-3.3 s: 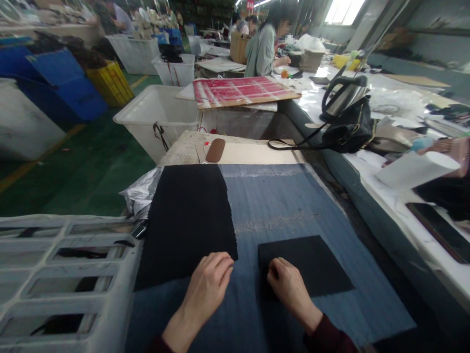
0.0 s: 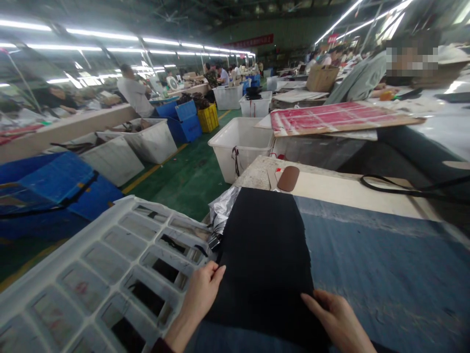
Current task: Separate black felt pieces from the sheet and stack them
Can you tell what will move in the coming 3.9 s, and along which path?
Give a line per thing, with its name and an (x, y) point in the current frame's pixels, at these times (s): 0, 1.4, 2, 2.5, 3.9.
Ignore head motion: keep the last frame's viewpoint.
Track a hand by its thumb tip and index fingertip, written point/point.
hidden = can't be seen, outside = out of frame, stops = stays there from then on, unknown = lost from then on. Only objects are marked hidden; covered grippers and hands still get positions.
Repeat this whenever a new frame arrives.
left hand: (224, 267)/(220, 280) (227, 262)/(220, 275) (226, 263)/(219, 275) (224, 262)/(219, 272) (269, 298)/(268, 292)
right hand: (301, 295)/(314, 316) (302, 293)/(310, 307) (302, 293)/(308, 306) (300, 292)/(308, 308) outside

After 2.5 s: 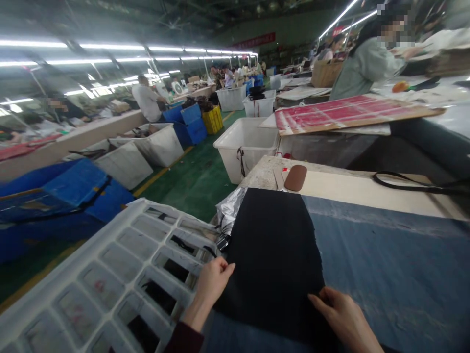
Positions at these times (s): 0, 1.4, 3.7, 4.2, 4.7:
black felt piece: hidden outside outside (271, 321) (270, 297)
left hand: (233, 263)/(229, 273) (279, 300)/(278, 294) (254, 330)/(258, 326) (234, 285)/(228, 299) (232, 268)/(229, 277)
right hand: (312, 294)/(321, 311) outside unknown

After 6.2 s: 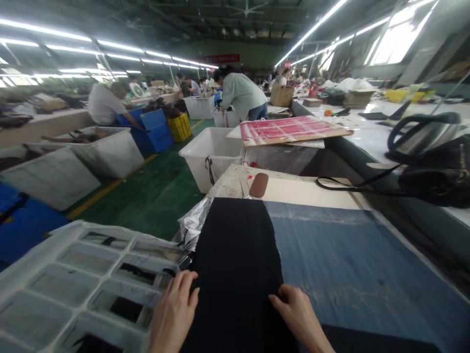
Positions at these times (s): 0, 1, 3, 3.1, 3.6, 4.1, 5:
black felt piece: (371, 342) outside (241, 351) (237, 340) (236, 314) stops
left hand: (195, 285)/(198, 278) (229, 304)/(231, 296) (183, 339)/(189, 324) (183, 318)/(189, 305) (194, 290)/(192, 303) (195, 286)/(192, 299) (198, 286)/(192, 301)
right hand: (274, 295)/(280, 307) outside (296, 341)/(281, 309) (288, 331)/(277, 304) (275, 306)/(281, 323) (275, 308)/(286, 325) (278, 307)/(285, 320)

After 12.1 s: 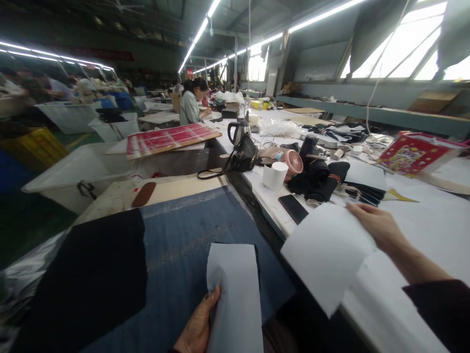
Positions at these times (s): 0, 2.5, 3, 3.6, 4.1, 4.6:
bundle of black felt: (246, 299) (208, 306) (199, 298) (219, 281) (215, 278) (212, 277)
white paper sheet: (328, 253) (323, 200) stops
left hand: (219, 288)/(230, 288) (195, 291)/(210, 290) (180, 293)/(194, 284) (209, 267)/(210, 245) (209, 260)/(214, 250) (207, 277)/(211, 255)
right hand: (349, 204)/(345, 209) (229, 288)/(230, 284) (211, 285)/(208, 285) (228, 263)/(224, 260) (229, 256)/(223, 253) (221, 274)/(218, 254)

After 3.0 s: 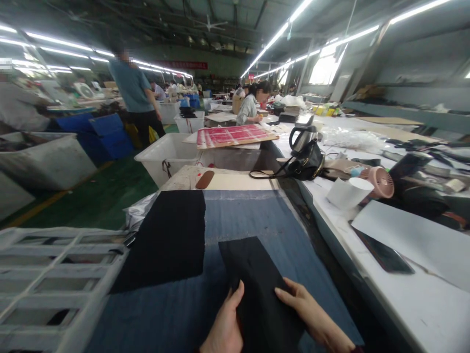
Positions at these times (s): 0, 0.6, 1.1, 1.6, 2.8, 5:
bundle of black felt: (258, 292) (274, 285) (266, 280) (263, 276) (275, 280) outside
left hand: (242, 279)/(250, 276) (269, 266)/(271, 245) (261, 259)/(266, 251) (258, 275)/(264, 255) (259, 278)/(264, 255) unknown
right hand: (277, 287)/(266, 284) (282, 271)/(276, 266) (282, 263)/(274, 258) (271, 278)/(271, 257) (291, 275)/(311, 259) outside

